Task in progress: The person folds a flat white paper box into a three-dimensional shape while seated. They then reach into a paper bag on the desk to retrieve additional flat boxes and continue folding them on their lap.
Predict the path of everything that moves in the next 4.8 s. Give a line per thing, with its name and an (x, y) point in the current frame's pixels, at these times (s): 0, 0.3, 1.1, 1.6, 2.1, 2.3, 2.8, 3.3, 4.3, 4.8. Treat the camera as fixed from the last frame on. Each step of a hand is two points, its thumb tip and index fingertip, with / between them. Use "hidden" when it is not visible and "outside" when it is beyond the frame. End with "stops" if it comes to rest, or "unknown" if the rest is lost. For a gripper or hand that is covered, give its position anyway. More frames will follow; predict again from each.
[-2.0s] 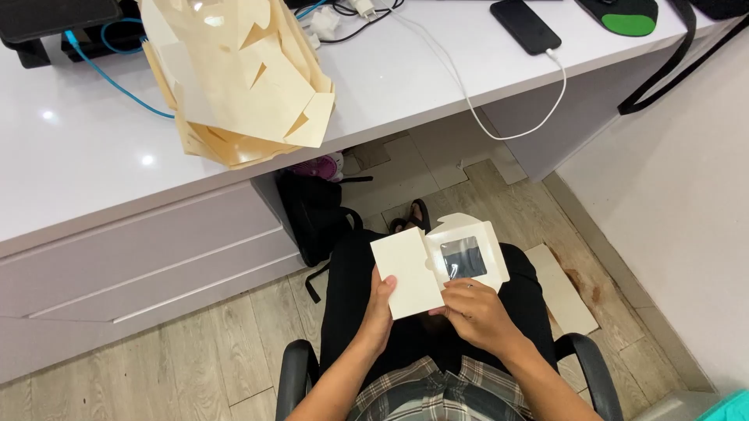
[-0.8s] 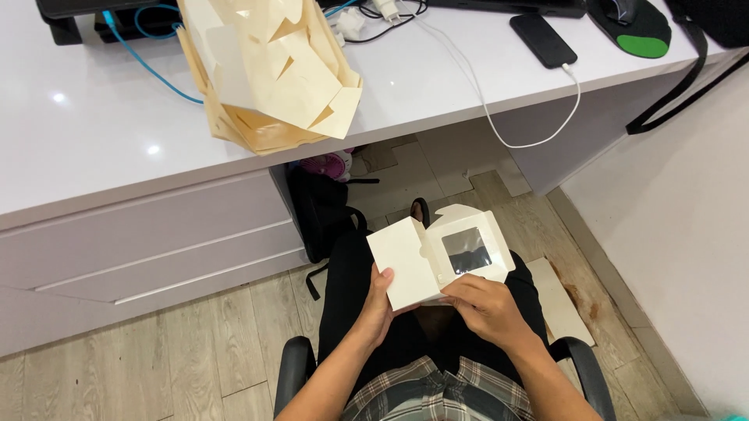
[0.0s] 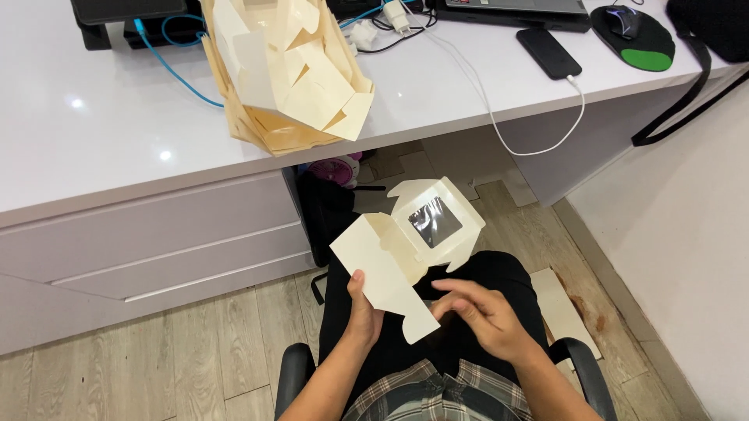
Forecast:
white paper box with window: (407, 249) (440, 253) (472, 279) (462, 277) (467, 281) (465, 282) (469, 281) (489, 255) (428, 253) (432, 265)
left hand: (356, 270)/(385, 254) (408, 296)/(384, 239) (454, 330)/(429, 286) (448, 329)/(425, 287) (452, 335)/(433, 291) (449, 333)/(430, 289) (450, 332)/(433, 292) (445, 344)/(427, 261) (404, 277)/(370, 237) (395, 282)/(374, 239)
right hand: (455, 304)/(434, 283) (473, 278)/(465, 260) (485, 300)/(479, 289) (476, 301)/(476, 290) (481, 305)/(473, 288) (485, 300)/(475, 285) (481, 304)/(470, 277) (490, 291)/(481, 275) (481, 276)/(477, 260) (452, 301)/(443, 274)

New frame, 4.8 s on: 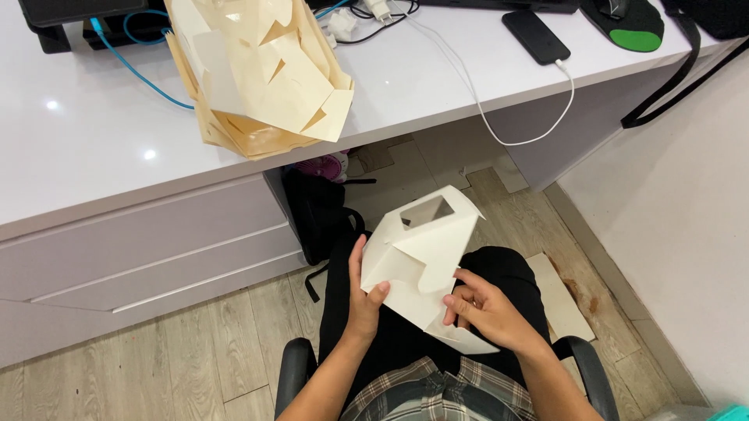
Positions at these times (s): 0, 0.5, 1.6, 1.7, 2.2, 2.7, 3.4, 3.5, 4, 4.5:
white paper box with window: (424, 263) (455, 280) (476, 301) (487, 301) (498, 310) (499, 319) (437, 325) (418, 335) (430, 282) (401, 259)
left hand: (386, 283)/(363, 239) (427, 313)/(398, 251) (428, 341)/(407, 261) (433, 350)/(417, 265) (439, 368)/(437, 283) (441, 379)/(437, 292) (447, 328)/(418, 276) (436, 324)/(405, 267) (436, 320)/(403, 264) (368, 247)/(373, 251)
right hand: (446, 299)/(436, 271) (457, 307)/(451, 300) (464, 273)/(466, 254) (462, 272)/(460, 249) (466, 272)/(465, 254) (483, 268)/(492, 248) (432, 312)/(420, 283) (419, 329)/(405, 291) (419, 323)/(411, 275) (465, 275)/(465, 246)

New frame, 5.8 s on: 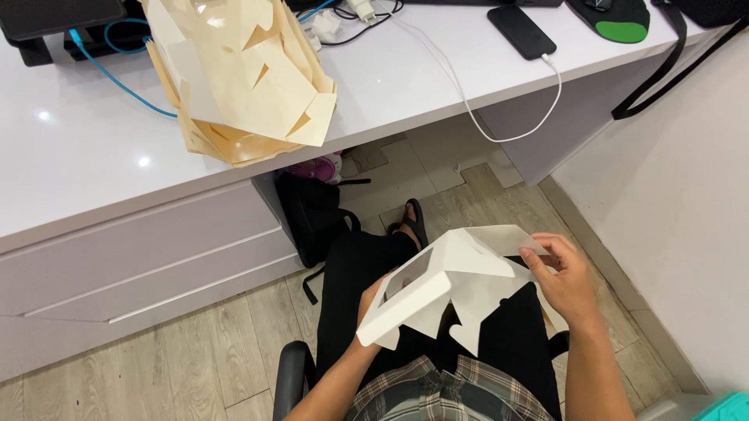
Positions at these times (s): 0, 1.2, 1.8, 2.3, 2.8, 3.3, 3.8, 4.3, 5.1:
white paper box with window: (451, 281) (485, 227) (270, 31) (255, 65) (258, 63) (227, 25) (261, 50) (262, 55) (281, 40)
left hand: (415, 281)/(412, 268) (366, 273)/(390, 268) (371, 281)/(394, 273) (380, 281)/(402, 275) (385, 282)/(405, 278) stops
right hand: (523, 249)/(526, 245) (548, 203)/(538, 199) (346, 39)/(348, 31) (253, 173)/(237, 127) (285, 110)/(244, 128) (291, 70)/(261, 60) (303, 120)/(266, 121) (290, 120)/(267, 116) (287, 92)/(275, 104)

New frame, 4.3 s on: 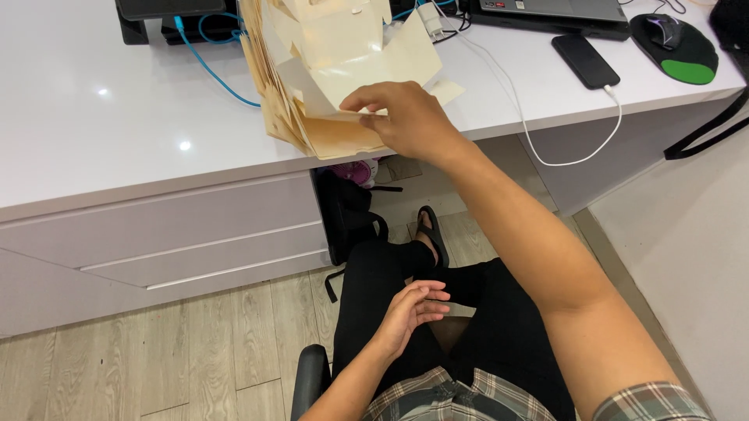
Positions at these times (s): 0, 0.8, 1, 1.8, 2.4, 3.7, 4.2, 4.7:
white paper box with window: (345, 56) (367, 44) (356, 59) (376, 39) (364, 52) (312, 69) stops
flat white paper box blank: hidden hidden hidden (530, 48) (482, 65) (486, 41) (519, 253) (482, 306)
left hand: (427, 289)/(445, 287) (429, 289)/(447, 288) (428, 290)/(446, 288) (439, 291)/(455, 285) (453, 285)/(471, 281) (446, 282)/(465, 277) (420, 259)/(468, 270) (446, 317)/(442, 293)
right hand: (365, 118)/(345, 112) (370, 92)/(358, 102) (380, 128)/(354, 126) (478, 26)/(456, 6) (459, 93)/(421, 66) (496, 50)/(474, 31) (591, 309)/(575, 301) (466, 376)/(438, 347)

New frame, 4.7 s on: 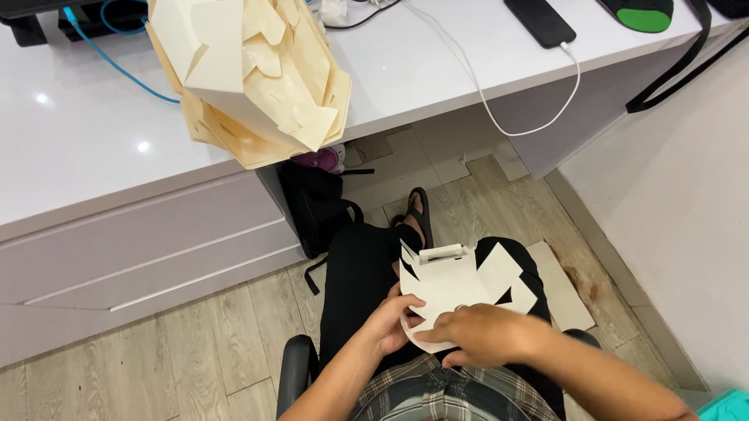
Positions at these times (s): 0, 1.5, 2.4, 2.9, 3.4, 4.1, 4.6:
white paper box with window: (234, 58) (250, 37) (256, 57) (251, 32) (257, 50) (264, 22) (266, 58)
left hand: (422, 305)/(418, 279) (412, 312)/(413, 267) stops
right hand: (445, 366)/(416, 338) (299, 113)/(246, 102) (271, 160)/(259, 129) (260, 77)/(251, 82) (257, 138)/(257, 111) (267, 50)/(249, 56) (263, 161)/(260, 115)

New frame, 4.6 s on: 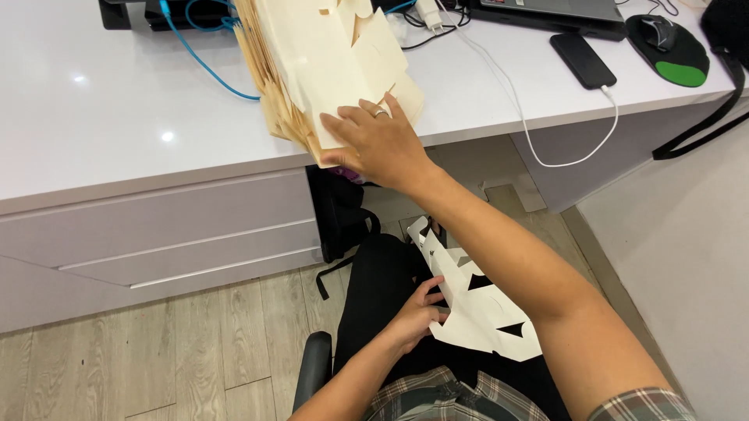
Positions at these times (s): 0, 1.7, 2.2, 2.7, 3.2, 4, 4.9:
white paper box with window: (345, 68) (343, 52) (338, 53) (331, 59) (353, 59) (349, 75) (356, 65)
flat white paper box blank: (474, 302) (472, 297) (473, 298) (471, 297) (468, 290) (449, 279) (449, 279)
stack of flat cream box blanks: (322, 77) (322, 77) (322, 77) (322, 77) (339, 73) (338, 85) (346, 87)
left hand: (443, 317)/(441, 278) (442, 316)/(440, 277) (442, 313)/(440, 277) (442, 315)/(440, 277) (441, 312)/(435, 274) (428, 308)/(430, 267) (424, 294)/(420, 261)
right hand: (325, 160)/(327, 118) (402, 10)/(363, 12) (316, 160)/(314, 98) (334, 147)/(308, 112) (373, 156)/(335, 120) (299, 61)/(288, 41) (430, 157)/(409, 151)

